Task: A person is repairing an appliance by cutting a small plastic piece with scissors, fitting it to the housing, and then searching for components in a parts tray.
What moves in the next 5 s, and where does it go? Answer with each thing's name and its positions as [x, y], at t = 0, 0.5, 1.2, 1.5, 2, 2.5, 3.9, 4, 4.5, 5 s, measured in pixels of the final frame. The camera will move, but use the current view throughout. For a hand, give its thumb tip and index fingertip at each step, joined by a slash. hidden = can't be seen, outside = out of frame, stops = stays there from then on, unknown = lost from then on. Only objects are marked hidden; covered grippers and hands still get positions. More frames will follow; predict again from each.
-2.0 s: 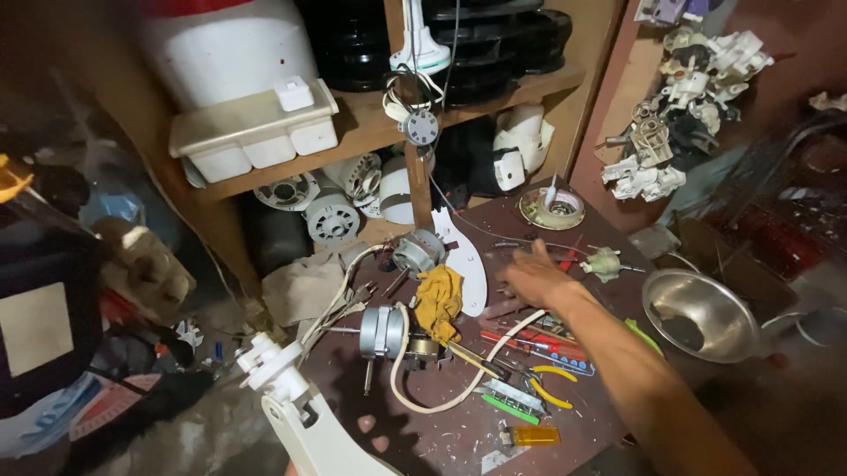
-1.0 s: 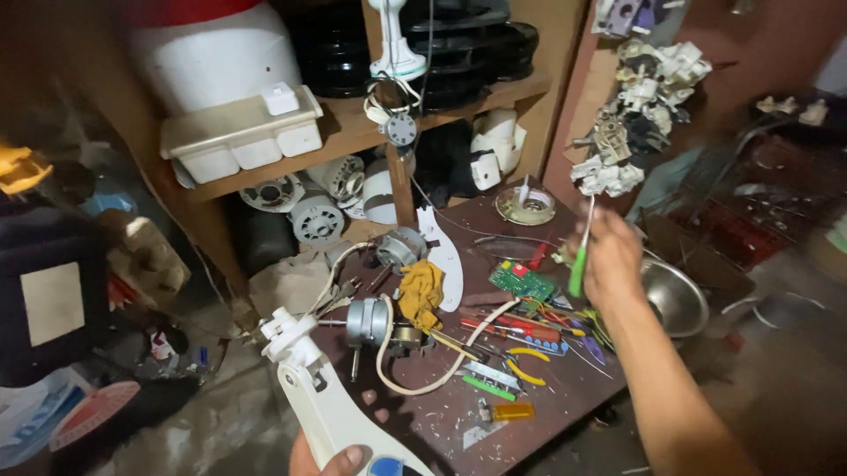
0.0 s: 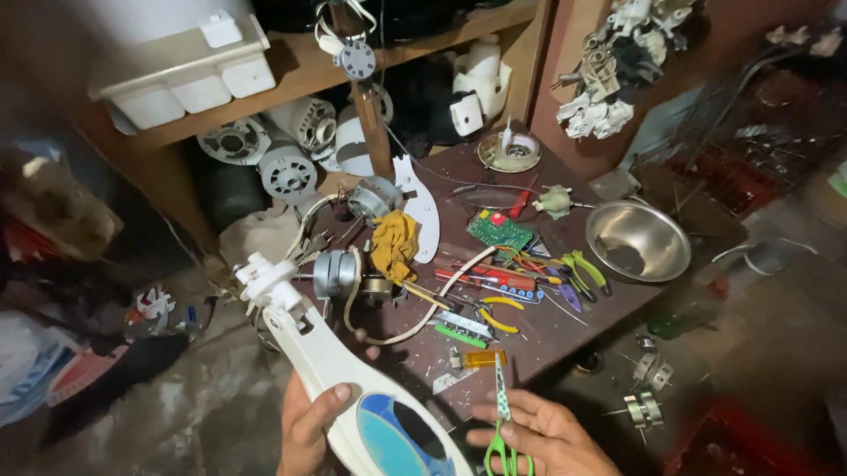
white fan housing with blue panel: [347, 383] [343, 396] [370, 413] [379, 420] [385, 413] [392, 413] [380, 438] [383, 441] [384, 442] [392, 439]
green-handled scissors: [504, 426] [506, 405] [470, 457] [466, 460] [464, 441] [468, 442] [450, 466] [461, 473] outside [470, 469]
left hand: [346, 387]/[349, 334] [342, 396]/[343, 354] [376, 408]/[374, 380] [385, 411]/[380, 377] [398, 417]/[388, 374] [409, 415]/[398, 375] [397, 413]/[392, 407] [399, 418]/[393, 406] [395, 420]/[399, 413] [412, 426]/[408, 398]
right hand: [501, 426]/[484, 403] [514, 419]/[506, 398] [472, 445]/[460, 439] [469, 447]/[460, 445] [462, 458]/[479, 463] [479, 466]/[481, 469] outside/[456, 464] outside/[462, 475] outside/[447, 473] [458, 471]/outside

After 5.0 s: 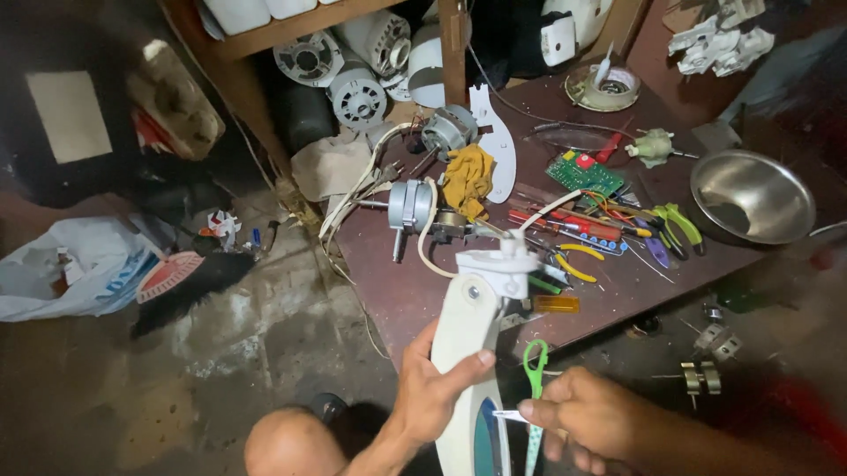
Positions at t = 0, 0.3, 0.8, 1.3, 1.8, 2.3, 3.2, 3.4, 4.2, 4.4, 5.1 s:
white fan housing with blue panel: [466, 364] [455, 360] [467, 366] [458, 361] [452, 359] [457, 360] [452, 355] [437, 353] [394, 297] [387, 286] [412, 287]
green-handled scissors: [535, 403] [529, 406] [535, 423] [520, 434] [524, 400] [530, 391] [523, 361] [547, 358] [537, 387] [536, 413] [524, 415]
left hand: [489, 355]/[482, 329] [468, 342]/[469, 342] [488, 359]/[482, 338] [468, 344]/[472, 342] [465, 345]/[459, 347] [468, 346]/[468, 349] [444, 348]/[460, 346] [417, 338]/[447, 329] [423, 353]/[443, 310] [386, 336]/[428, 305] [399, 340]/[442, 313]
right hand: [522, 403]/[545, 435] [563, 432]/[528, 357] [522, 415]/[558, 445] [523, 423]/[529, 407] [540, 447]/[530, 367] [535, 412]/[532, 397] [496, 393]/[511, 368] [533, 395]/[548, 386] [543, 401]/[538, 373] [545, 430]/[546, 419] [527, 423]/[527, 421]

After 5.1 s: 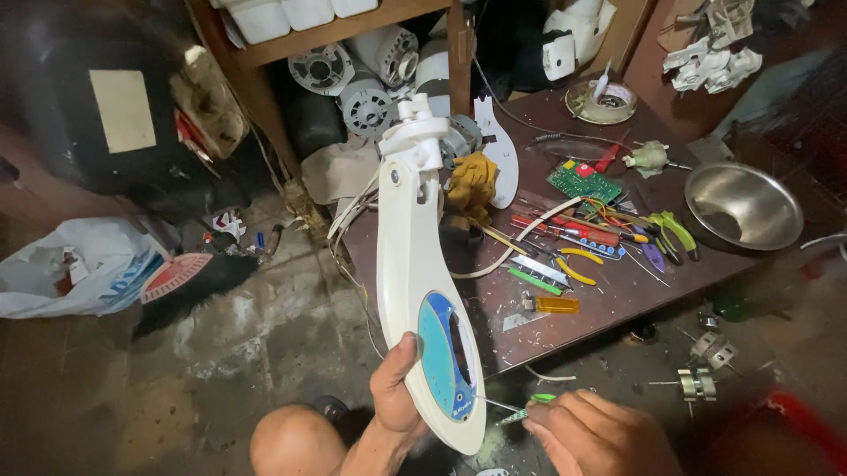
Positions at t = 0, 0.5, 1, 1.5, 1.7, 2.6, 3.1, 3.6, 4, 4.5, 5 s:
white fan housing with blue panel: [421, 288] [433, 290] [440, 295] [446, 291] [449, 295] [444, 297] [439, 295] [447, 299] [436, 293] [455, 304] [437, 298]
left hand: [408, 339]/[448, 314] [427, 341]/[460, 322] [439, 351]/[462, 317] [440, 341]/[475, 343] [442, 345]/[478, 333] [444, 357]/[470, 331] [441, 349]/[462, 310] [450, 359]/[479, 341] [441, 349]/[462, 314] [463, 372]/[487, 371] [438, 350]/[470, 331]
right hand: [532, 418]/[532, 415] [530, 425]/[523, 409] [526, 403]/[525, 407] [517, 438]/[523, 414] [519, 423]/[543, 442] [524, 452]/[524, 412] [591, 431]/[541, 404] [522, 399]/[538, 441] [550, 440]/[539, 358] [523, 408]/[550, 444] [540, 425]/[533, 401]

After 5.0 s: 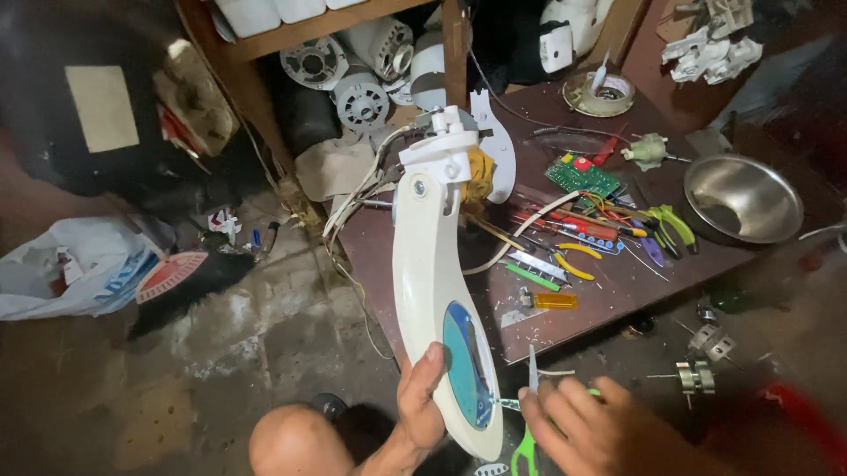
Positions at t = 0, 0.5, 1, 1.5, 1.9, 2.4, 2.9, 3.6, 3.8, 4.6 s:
white fan housing with blue panel: [434, 294] [446, 299] [439, 294] [433, 297] [434, 301] [411, 288] [417, 289] [419, 288] [420, 288] [424, 294]
green-handled scissors: [529, 413] [532, 407] [533, 398] [526, 414] [543, 411] [554, 384] [525, 411] [529, 416] [523, 415] [527, 400]
left hand: [436, 346]/[467, 327] [456, 368]/[484, 351] [451, 367]/[480, 333] [447, 369]/[478, 343] [447, 387]/[448, 323] [392, 330]/[446, 302] [404, 341]/[453, 327] [410, 350]/[455, 348] [411, 346]/[459, 347] [433, 367]/[455, 334]
right hand: [539, 420]/[532, 396] [519, 399]/[527, 427] [536, 412]/[525, 393] [588, 435]/[527, 397] [528, 401]/[557, 439] [541, 406]/[531, 399] [556, 401]/[528, 390] [546, 420]/[526, 389] [529, 415]/[513, 384] [520, 421]/[519, 405]

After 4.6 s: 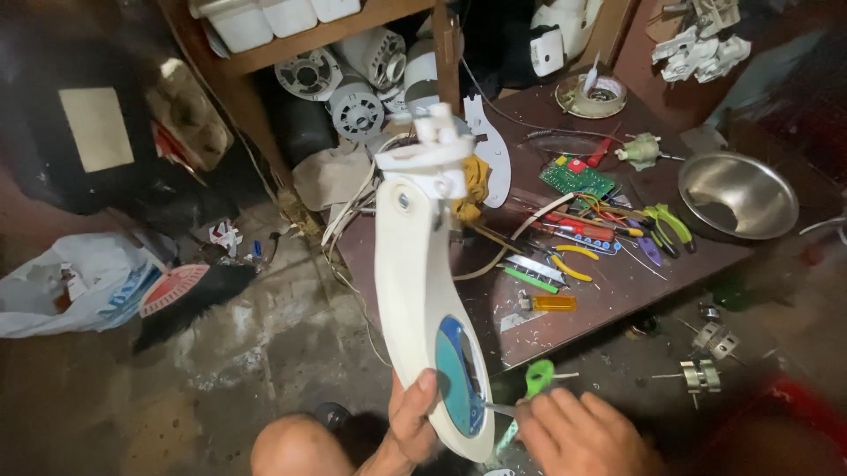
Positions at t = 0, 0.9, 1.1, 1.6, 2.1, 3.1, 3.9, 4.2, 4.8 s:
white fan housing with blue panel: [421, 301] [413, 297] [412, 301] [401, 294] [416, 284] [446, 262] [499, 303] [496, 305] [546, 284]
green-handled scissors: [525, 405] [531, 376] [514, 378] [513, 386] [574, 324] [613, 222] stops
left hand: [431, 374]/[453, 341] [382, 337]/[461, 311] [383, 344]/[460, 313] [373, 338]/[457, 303] [373, 333]/[479, 306] [463, 328]/[364, 294] [476, 326]/[456, 307] [460, 325]/[456, 317] [488, 360]/[484, 314]
right hand: [519, 426]/[519, 410] [499, 412]/[521, 359] [479, 411]/[505, 357] [482, 415]/[499, 352] [567, 344]/[583, 318] [562, 256]/[557, 245] [505, 347]/[507, 307] [503, 360]/[502, 313] [554, 310]/[557, 276]

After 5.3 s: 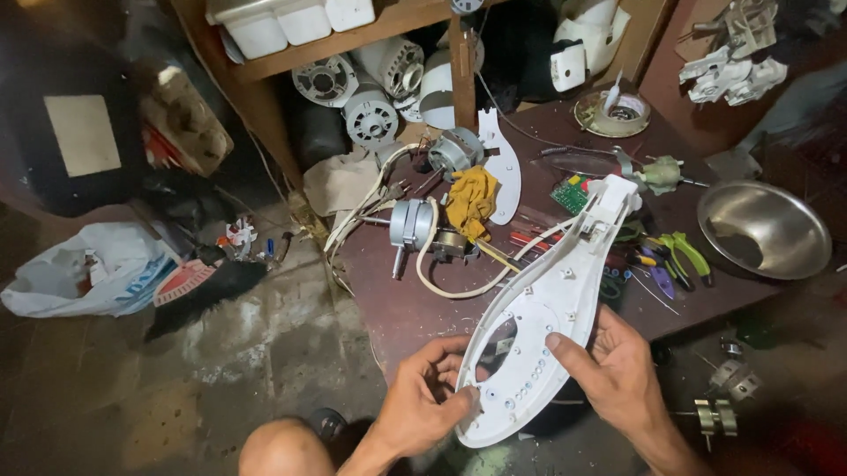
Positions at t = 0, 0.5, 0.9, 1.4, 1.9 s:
white fan housing with blue panel: [545, 315] [548, 314] [541, 300] [538, 282] [456, 267]
left hand: [474, 390]/[478, 344] [497, 408]/[482, 358] [515, 404]/[515, 381] [516, 396]/[508, 384] [466, 370]/[458, 356]
right hand: [552, 343]/[555, 307] [553, 349]/[555, 311] [577, 316]/[622, 282] [499, 374]/[510, 362] [578, 324]/[579, 306]

